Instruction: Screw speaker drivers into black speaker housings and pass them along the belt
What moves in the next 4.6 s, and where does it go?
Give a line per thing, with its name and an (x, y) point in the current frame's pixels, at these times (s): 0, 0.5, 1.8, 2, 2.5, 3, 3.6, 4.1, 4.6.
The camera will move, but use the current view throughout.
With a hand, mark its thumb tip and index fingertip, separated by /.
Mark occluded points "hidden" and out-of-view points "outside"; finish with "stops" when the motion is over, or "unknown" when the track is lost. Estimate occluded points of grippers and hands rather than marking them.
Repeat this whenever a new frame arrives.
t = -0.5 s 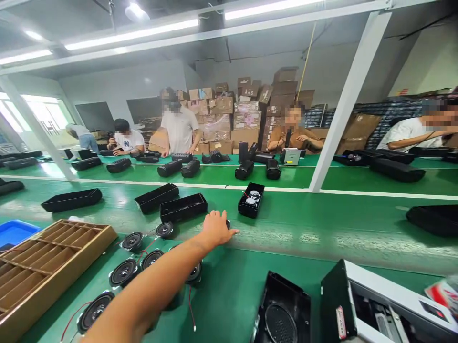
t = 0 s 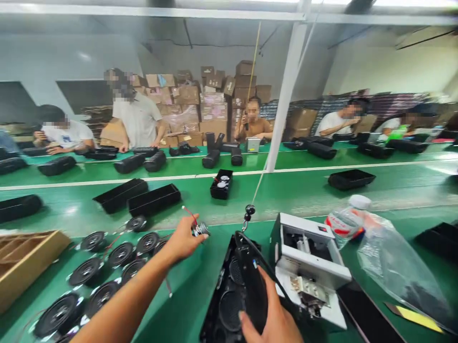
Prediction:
black electric screwdriver: hidden (323, 317) (292, 258) (279, 236) (269, 230) (271, 231) (271, 233) (264, 233) (364, 280)
small speaker driver with red wire: (200, 230) (184, 297) (230, 289) (229, 287) (230, 289) (230, 288) (231, 289) (234, 289) (231, 283)
left hand: (204, 231)/(200, 221) (182, 307)/(193, 279) (227, 301)/(235, 283) (225, 297)/(230, 285) (219, 298)/(232, 277) (220, 296)/(234, 276) (222, 295)/(234, 279) (232, 290)/(235, 282) (225, 285)/(234, 275)

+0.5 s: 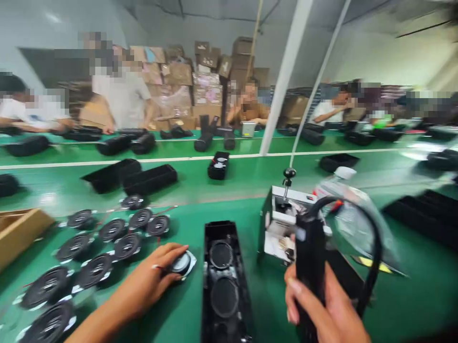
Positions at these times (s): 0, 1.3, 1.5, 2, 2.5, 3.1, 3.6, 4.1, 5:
black electric screwdriver: (311, 267) (288, 212) (275, 197) (265, 196) (267, 197) (267, 199) (260, 200) (355, 223) (271, 240)
small speaker driver with red wire: (181, 263) (225, 253) (224, 253) (225, 255) (225, 254) (226, 254) (228, 255) (226, 250) (227, 254)
left hand: (180, 271)/(190, 248) (222, 263)/(230, 249) (220, 260)/(225, 251) (215, 262)/(227, 245) (215, 261)/(229, 244) (218, 260)/(229, 246) (227, 255)/(230, 249) (221, 251)/(229, 244) (220, 260)/(229, 245)
right hand: (309, 269)/(308, 272) (273, 195)/(287, 186) (250, 194)/(277, 174) (240, 204)/(255, 181) (239, 205)/(255, 182) (234, 210)/(244, 194) (227, 211)/(236, 198) (323, 208)/(331, 201) (261, 228)/(263, 251)

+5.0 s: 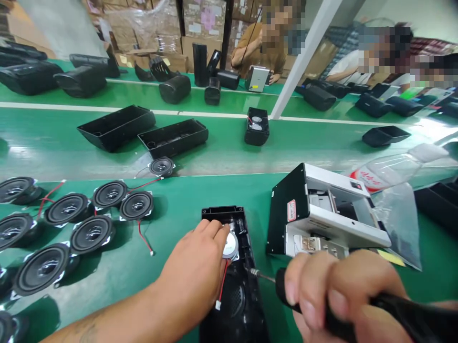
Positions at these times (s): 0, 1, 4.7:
black electric screwdriver: (372, 310) (339, 266) (399, 327)
large speaker driver with red wire: (162, 167) (162, 167) (240, 312)
left hand: (219, 254)/(231, 233) (223, 252)/(231, 237) (235, 320)/(240, 286)
right hand: (348, 281)/(329, 309) (267, 251)/(304, 231) (377, 305)/(441, 277)

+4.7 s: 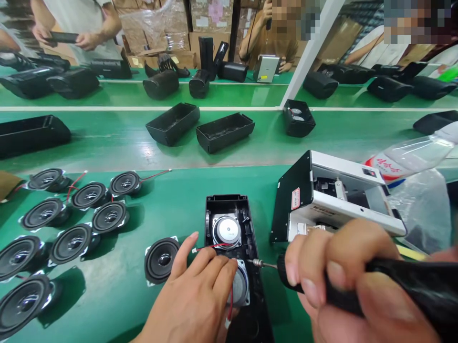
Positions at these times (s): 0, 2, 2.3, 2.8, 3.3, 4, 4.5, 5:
black electric screwdriver: (379, 288) hidden hidden hidden outside outside hidden hidden
large speaker driver with red wire: (235, 284) (246, 273) (247, 272) (242, 278) (234, 276) (232, 274) hidden hidden
left hand: (236, 300)/(240, 269) (220, 268)/(242, 250) (220, 268)/(241, 251) (222, 271)/(240, 250) (223, 278)/(239, 259) (230, 280)/(249, 250) (264, 275)/(267, 290) (333, 262)/(343, 276)

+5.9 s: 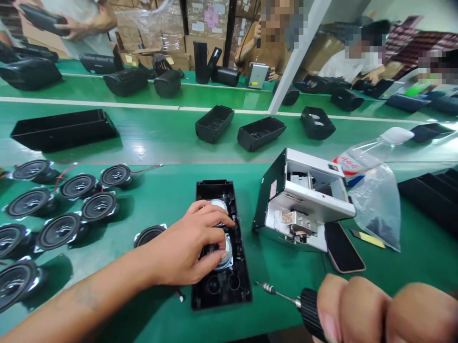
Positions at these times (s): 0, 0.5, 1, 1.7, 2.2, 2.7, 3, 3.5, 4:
black electric screwdriver: hidden (312, 292) (313, 286) (325, 290) (387, 280) outside outside (451, 302) hidden
left hand: (223, 250)/(221, 260) (223, 248)/(221, 256) (225, 248)/(221, 258) (227, 269)/(228, 267) (236, 262)/(233, 267) (283, 227)/(290, 236) (289, 185)/(311, 167) (264, 276)/(277, 264) (289, 248)/(286, 248)

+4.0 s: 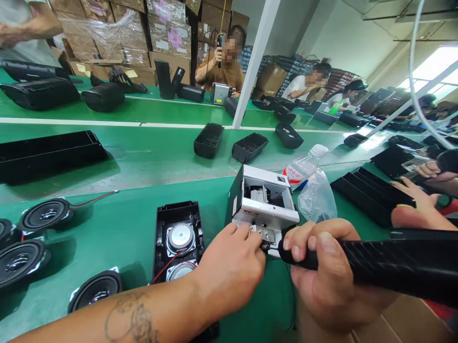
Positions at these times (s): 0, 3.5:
left hand: (255, 265)/(252, 266) (93, 327)/(127, 302)

